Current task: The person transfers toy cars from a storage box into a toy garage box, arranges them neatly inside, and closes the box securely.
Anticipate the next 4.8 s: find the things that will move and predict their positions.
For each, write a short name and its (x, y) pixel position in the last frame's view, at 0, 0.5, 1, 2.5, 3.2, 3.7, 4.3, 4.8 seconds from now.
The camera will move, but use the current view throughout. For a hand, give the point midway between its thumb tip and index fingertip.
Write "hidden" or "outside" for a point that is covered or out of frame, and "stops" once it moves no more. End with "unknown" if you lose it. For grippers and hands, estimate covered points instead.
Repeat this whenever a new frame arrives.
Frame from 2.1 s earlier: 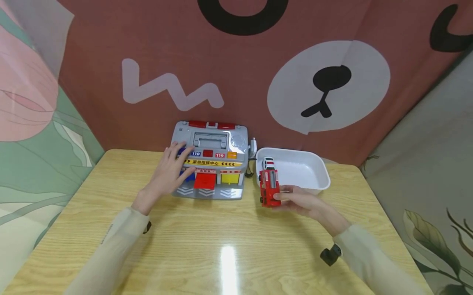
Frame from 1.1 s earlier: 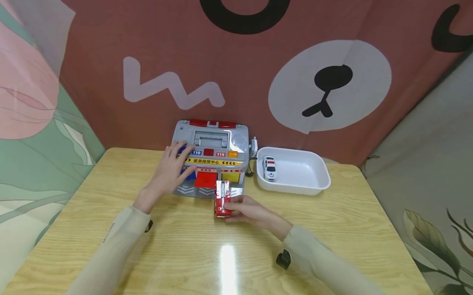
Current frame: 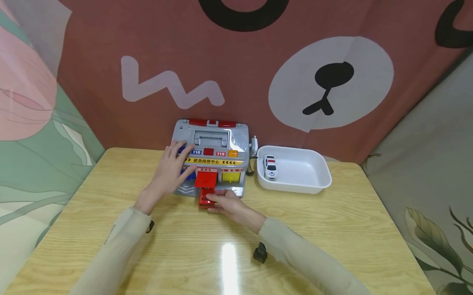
right hand: (211, 195) (213, 197) (214, 197) (219, 185) (222, 177) stops

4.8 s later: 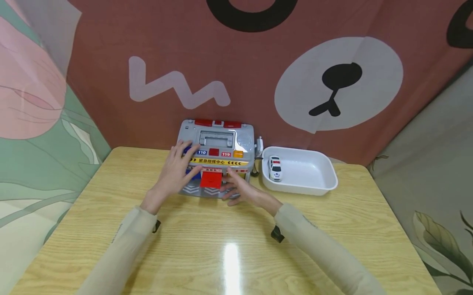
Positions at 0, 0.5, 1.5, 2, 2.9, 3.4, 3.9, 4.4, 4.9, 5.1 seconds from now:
right hand: (226, 174) (231, 174) (213, 162) (211, 161) (211, 161) (213, 158) (214, 159) (214, 158) (211, 159) (207, 160)

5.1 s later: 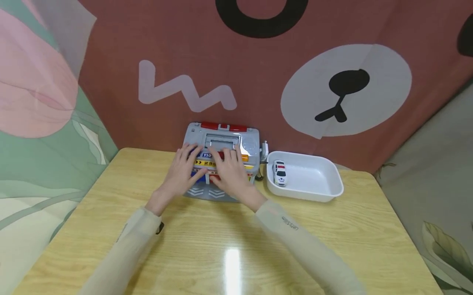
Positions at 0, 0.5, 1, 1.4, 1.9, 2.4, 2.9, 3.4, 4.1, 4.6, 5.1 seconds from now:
right hand: (212, 163) (232, 163) stops

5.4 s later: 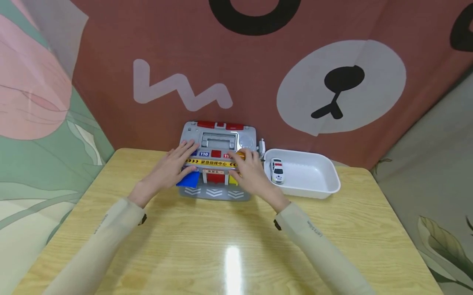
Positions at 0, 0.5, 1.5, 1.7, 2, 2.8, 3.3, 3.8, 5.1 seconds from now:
white toy police car: (277, 170) (277, 170) (277, 170) (277, 170) (277, 170) (278, 172) (281, 172) (288, 168) (258, 198)
right hand: (230, 161) (246, 157) (285, 164) (287, 170) (287, 176) (285, 178) (287, 175) (293, 174) (262, 204)

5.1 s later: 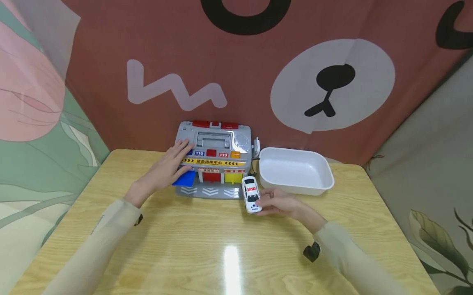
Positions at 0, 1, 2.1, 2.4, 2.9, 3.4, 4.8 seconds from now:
white toy police car: (251, 194) (201, 198) (187, 193) (187, 193) (188, 191) (187, 189) hidden
right hand: (257, 201) (206, 206) (192, 198) (192, 198) (194, 196) (192, 195) (196, 194)

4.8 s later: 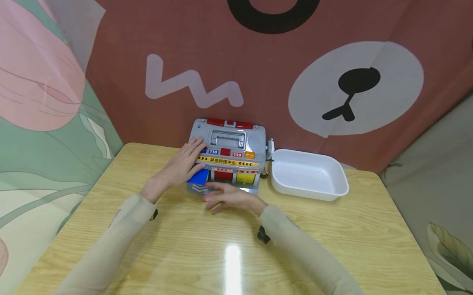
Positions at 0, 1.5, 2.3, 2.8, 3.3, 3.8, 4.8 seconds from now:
right hand: (208, 192) (212, 172) (222, 179) (239, 163) stops

